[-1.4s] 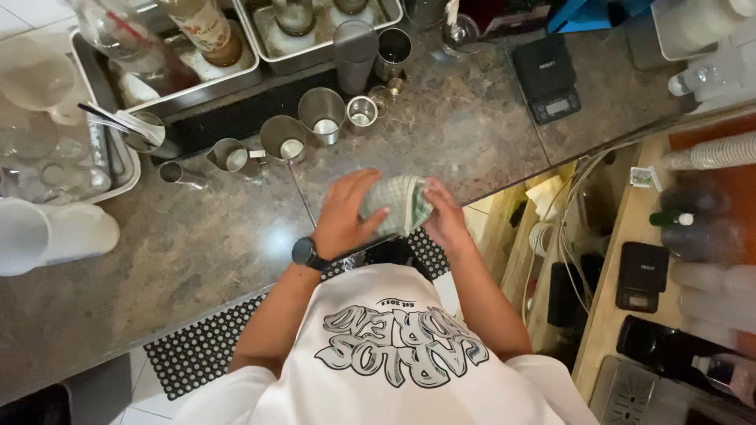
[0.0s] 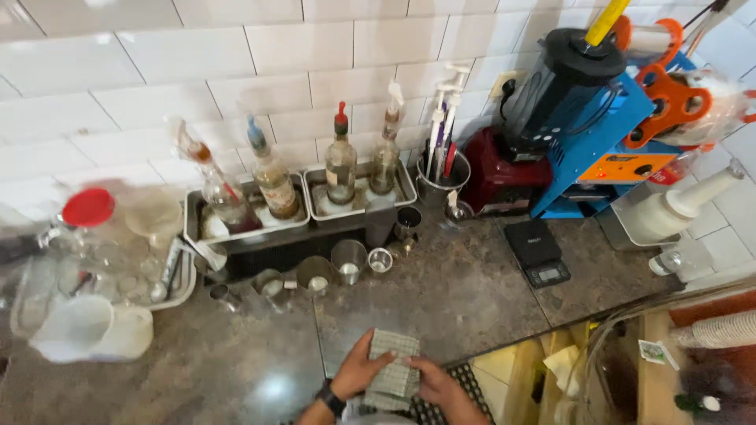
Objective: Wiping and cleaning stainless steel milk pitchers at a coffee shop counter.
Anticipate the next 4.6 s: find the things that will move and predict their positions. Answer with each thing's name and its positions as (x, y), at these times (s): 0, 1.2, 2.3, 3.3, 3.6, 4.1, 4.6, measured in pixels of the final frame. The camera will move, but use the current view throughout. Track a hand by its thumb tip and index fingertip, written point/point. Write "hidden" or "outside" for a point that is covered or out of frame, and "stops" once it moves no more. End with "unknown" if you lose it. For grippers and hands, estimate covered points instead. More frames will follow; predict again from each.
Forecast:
grey-green checked cloth: (392, 367) (424, 345) (407, 331) (377, 352) (369, 355) (385, 364) (399, 344)
stainless steel milk pitcher: (270, 287) (357, 362) (381, 316) (349, 355) (343, 342) (354, 351) (372, 346)
left hand: (391, 354)/(380, 330) (351, 378)/(355, 332) (387, 308)/(371, 288) (354, 332)/(355, 323) (346, 321)/(346, 315) (362, 329)/(356, 318) (382, 346)/(364, 307)
right hand: (407, 359)/(393, 351) (449, 326)/(423, 329) (411, 336)/(401, 309) (369, 348)/(369, 332) (359, 356)/(351, 346) (376, 367)/(371, 362) (404, 342)/(394, 342)

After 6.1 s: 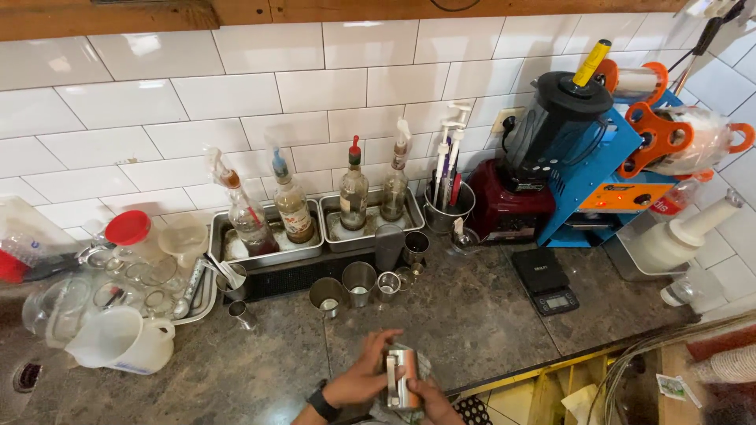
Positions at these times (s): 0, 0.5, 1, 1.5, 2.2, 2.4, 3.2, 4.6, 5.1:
grey-green checked cloth: (421, 372) (408, 361) (423, 396) (418, 367) (422, 360) (411, 368) (399, 372) (410, 370) (415, 376)
stainless steel milk pitcher: (402, 378) (391, 371) (402, 386) (399, 375) (388, 362) (383, 357) (367, 358) (389, 353) (393, 353)
left hand: (403, 368)/(403, 333) (394, 352)/(381, 337) (406, 385)/(398, 351) (410, 377)/(399, 335) (376, 340)/(396, 345) (372, 337)/(386, 343) (382, 365)/(369, 326) (402, 357)/(390, 323) (405, 357)/(396, 321)
right hand: (411, 382)/(400, 385) (408, 367)/(405, 367) (429, 390)/(401, 383) (411, 381)/(404, 368) (422, 375)/(405, 339) (411, 379)/(413, 363) (398, 373)/(398, 355) (409, 373)/(419, 345) (412, 371)/(414, 344)

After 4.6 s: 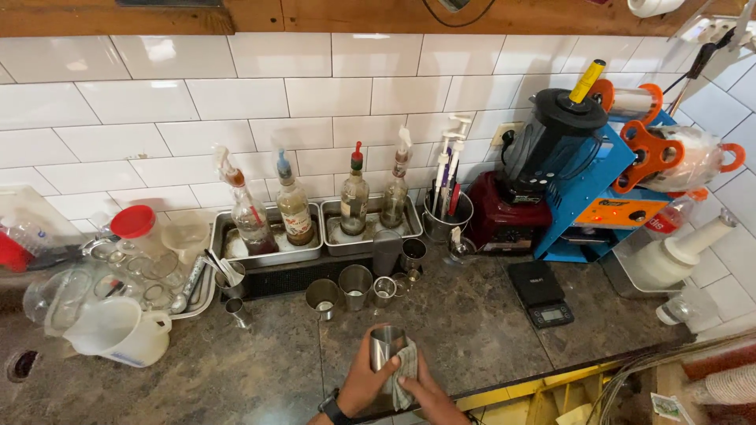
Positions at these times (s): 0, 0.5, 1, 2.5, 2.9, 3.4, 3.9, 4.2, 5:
grey-green checked cloth: (405, 372) (410, 378) (413, 375) (405, 384) (402, 390) stops
left hand: (398, 356)/(388, 324) (401, 357)/(393, 322) (398, 361)/(384, 325) (398, 372)/(383, 336) (398, 370)/(381, 334) (399, 375)/(382, 340) stops
right hand: (405, 374)/(415, 349) (408, 373)/(410, 347) (404, 374)/(414, 339) (408, 373)/(411, 365) (395, 387)/(404, 347) (401, 383)/(407, 357) (384, 402)/(405, 351) (392, 394)/(405, 351) (398, 389)/(406, 351)

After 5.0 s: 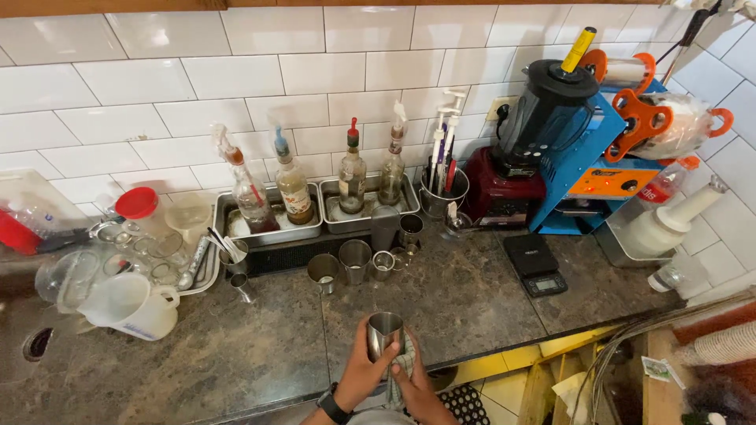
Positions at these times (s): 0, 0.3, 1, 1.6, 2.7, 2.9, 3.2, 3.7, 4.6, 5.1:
grey-green checked cloth: (402, 366) (403, 365) (403, 363) (409, 367) (409, 342) (411, 322) (410, 324) (407, 331) (400, 359) (404, 328)
stainless steel milk pitcher: (384, 340) (384, 339) (385, 339) (393, 344) (376, 316) (370, 310) (389, 325) (395, 330) (382, 335) (372, 330)
left hand: (396, 345)/(381, 315) (396, 344)/(381, 314) (396, 343)/(381, 313) (405, 356)/(392, 319) (386, 317)/(375, 290) (371, 304)/(360, 283) (387, 306)/(385, 291) (396, 326)/(390, 306) (385, 327)/(381, 307) (367, 315)/(360, 298)
right hand: (396, 359)/(404, 326) (397, 359)/(403, 328) (395, 358)/(406, 328) (419, 345)/(399, 342) (403, 335)/(401, 325) (431, 307)/(407, 314) (406, 315)/(402, 303) (405, 327)/(395, 306) (396, 336)/(389, 339) (415, 310)/(397, 302)

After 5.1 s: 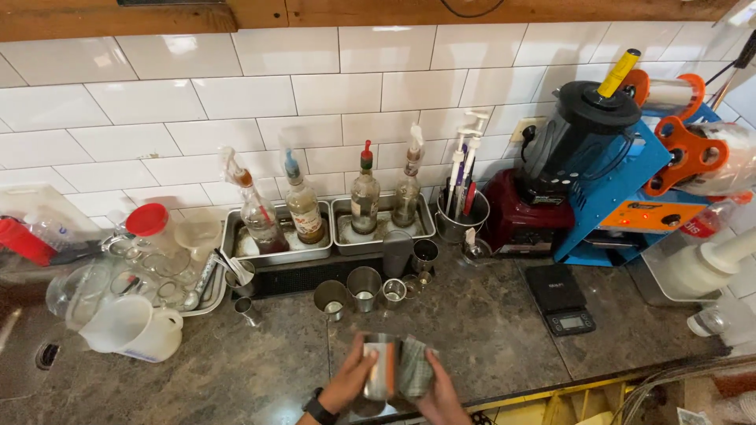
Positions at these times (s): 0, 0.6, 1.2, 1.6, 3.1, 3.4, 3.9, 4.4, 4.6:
grey-green checked cloth: (413, 368) (419, 381) (418, 387) (406, 379) (423, 394) (440, 391) (437, 393) (416, 404) (421, 409)
stainless steel milk pitcher: (379, 368) (388, 384) (383, 385) (386, 352) (409, 363) (416, 370) (412, 375) (399, 386) (400, 400)
left hand: (374, 353)/(368, 331) (386, 363)/(388, 356) (383, 362)/(387, 365) (396, 355)/(379, 326) (422, 388)/(405, 332) (422, 410)/(409, 340) (416, 407)/(401, 357) (411, 381)/(396, 377) (406, 378)/(388, 385)
right hand: (425, 350)/(407, 338) (417, 364)/(404, 352) (407, 378)/(401, 357) (400, 369)/(402, 333) (433, 356)/(407, 351) (444, 358)/(423, 356) (445, 359)/(420, 364) (417, 375)/(402, 350) (413, 378)/(401, 376)

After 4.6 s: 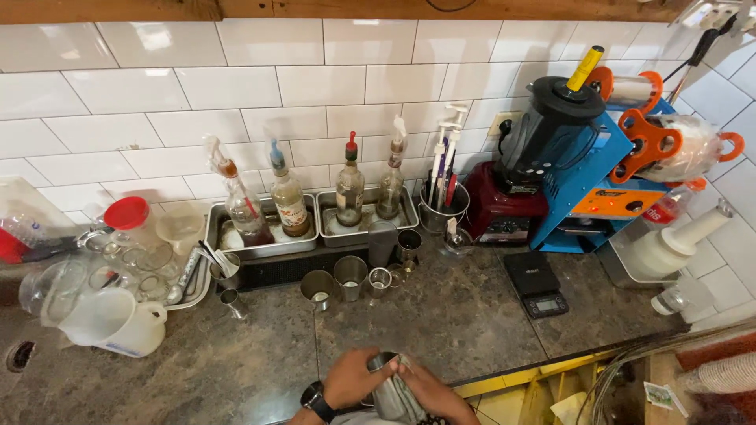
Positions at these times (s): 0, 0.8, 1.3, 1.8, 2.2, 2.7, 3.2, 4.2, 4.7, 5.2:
grey-green checked cloth: (409, 393) (398, 390) (385, 390) (363, 399) (362, 395) (395, 384) (410, 376) (438, 360) (438, 363) (436, 368)
stainless steel milk pitcher: (389, 385) (378, 391) (358, 391) (339, 398) (332, 384) (378, 357) (415, 353) (420, 354) stops
left hand: (394, 362)/(377, 371) (387, 365)/(357, 377) (364, 369)/(355, 375) (344, 379)/(320, 392) (325, 361)/(324, 356) (372, 355)/(367, 340) (414, 346)/(405, 346) (429, 354)/(414, 346) stops
right hand: (401, 363)/(388, 363) (391, 371)/(391, 364) (380, 384)/(376, 370) (361, 387)/(358, 383) (360, 394)/(353, 384) (416, 352)/(396, 355) unknown

